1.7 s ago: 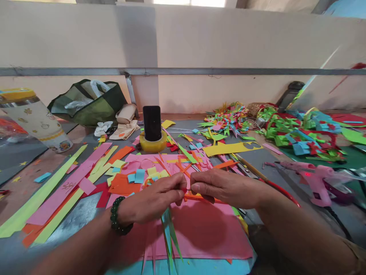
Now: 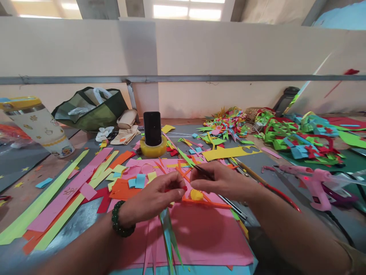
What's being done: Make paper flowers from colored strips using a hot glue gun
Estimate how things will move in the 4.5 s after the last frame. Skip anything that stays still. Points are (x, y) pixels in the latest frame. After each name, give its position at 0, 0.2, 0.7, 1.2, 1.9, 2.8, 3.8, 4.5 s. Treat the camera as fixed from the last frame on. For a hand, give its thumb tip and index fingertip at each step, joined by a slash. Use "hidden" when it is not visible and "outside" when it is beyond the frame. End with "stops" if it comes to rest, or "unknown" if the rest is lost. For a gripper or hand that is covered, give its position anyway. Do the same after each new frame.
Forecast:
small black snips: (204, 173) (199, 174) (206, 159) (215, 162) hidden hidden hidden hidden
small red paper flower cutout: hidden (184, 183) (182, 180) (179, 173) (183, 174) stops
left hand: (187, 192)/(185, 193) (186, 186)/(182, 190) (186, 182)/(182, 185) (181, 172)/(180, 178) (184, 177)/(184, 174) (180, 176)/(185, 170) (181, 175)/(184, 173) (183, 172)/(181, 175)
right hand: (191, 187)/(194, 189) (186, 188)/(188, 189) (193, 171)/(196, 173) (218, 166)/(220, 166) (186, 172)/(187, 178) (184, 173)/(181, 177) (184, 174)/(181, 178) (183, 175)/(185, 179)

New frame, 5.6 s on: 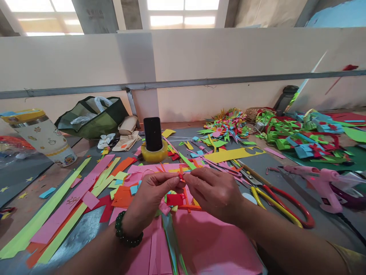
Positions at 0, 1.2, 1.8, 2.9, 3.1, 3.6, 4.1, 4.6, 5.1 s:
small red paper flower cutout: (181, 176) (182, 178) (182, 179) (182, 182) (183, 183) (177, 184) hidden hidden hidden
yellow fringed paper circle: (196, 202) (196, 202) (196, 202) (196, 202) (196, 202) (196, 202) (202, 203) (179, 212) (212, 163)
left hand: (181, 178)/(186, 176) (182, 183)/(185, 180) (182, 182)/(187, 178) (184, 181)/(184, 187) (180, 176)/(184, 188) (179, 180)/(176, 188) unknown
right hand: (191, 183)/(186, 182) (188, 181)/(183, 179) (188, 180)/(183, 179) (183, 183)/(186, 187) (183, 183)/(187, 188) (189, 174)/(192, 180) (203, 198)/(202, 199) (187, 207)/(186, 207) (209, 164)/(208, 166)

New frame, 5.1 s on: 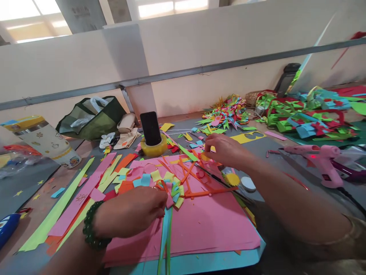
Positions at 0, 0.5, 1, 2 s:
yellow fringed paper circle: (210, 150) (203, 148) (201, 215) (200, 217)
multicolored paper flower with tails: (169, 198) (179, 188) (170, 195) (170, 195)
left hand: (163, 209)/(161, 218) (176, 215)/(181, 220) (194, 237)/(197, 244) (192, 230)/(193, 244)
right hand: (208, 152)/(208, 154) (204, 152)/(206, 151) (205, 210)/(202, 202) (313, 163)/(329, 173)

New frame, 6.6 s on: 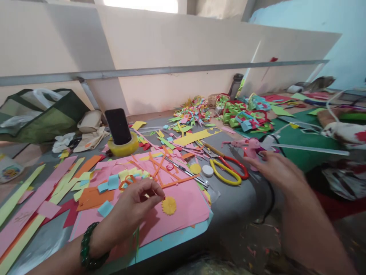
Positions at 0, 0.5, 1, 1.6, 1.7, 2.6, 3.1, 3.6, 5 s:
pink hot glue gun: (250, 148) (247, 149) (247, 149) (247, 149) (247, 149) (247, 149) (227, 151) (200, 155) hidden
small red paper flower cutout: hidden (163, 191) (168, 202) stops
left hand: (164, 195)/(163, 199) (164, 192)/(159, 181) (160, 206)/(164, 212) (160, 206)/(163, 213) (160, 206)/(164, 213) (131, 198)/(147, 192) (134, 218)/(147, 210) (136, 215)/(139, 196) unknown
right hand: (246, 155)/(259, 162) (162, 193)/(165, 189) (171, 201)/(169, 205) (176, 201)/(170, 209) (176, 202)/(173, 210) (227, 166)/(228, 167) unknown

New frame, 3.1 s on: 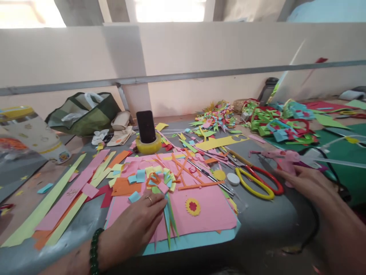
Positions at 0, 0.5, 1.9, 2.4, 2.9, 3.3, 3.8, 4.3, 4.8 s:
pink hot glue gun: (258, 162) (228, 162) hidden (179, 177) (184, 176) (181, 178) (178, 175) (177, 174) (180, 178)
left hand: (160, 213)/(171, 208) (161, 211)/(163, 194) unknown

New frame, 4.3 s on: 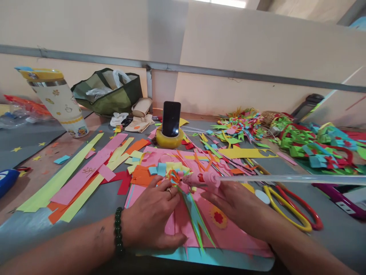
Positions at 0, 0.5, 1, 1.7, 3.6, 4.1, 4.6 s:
pink hot glue gun: (203, 180) (207, 185) (202, 186) (203, 189) (210, 184) (205, 183) (204, 180)
right hand: (204, 192)/(221, 207) (207, 194)/(224, 212) (204, 196)/(222, 211) (203, 199)/(221, 215) (209, 193)/(228, 207) (206, 194)/(221, 206) (202, 193)/(219, 202)

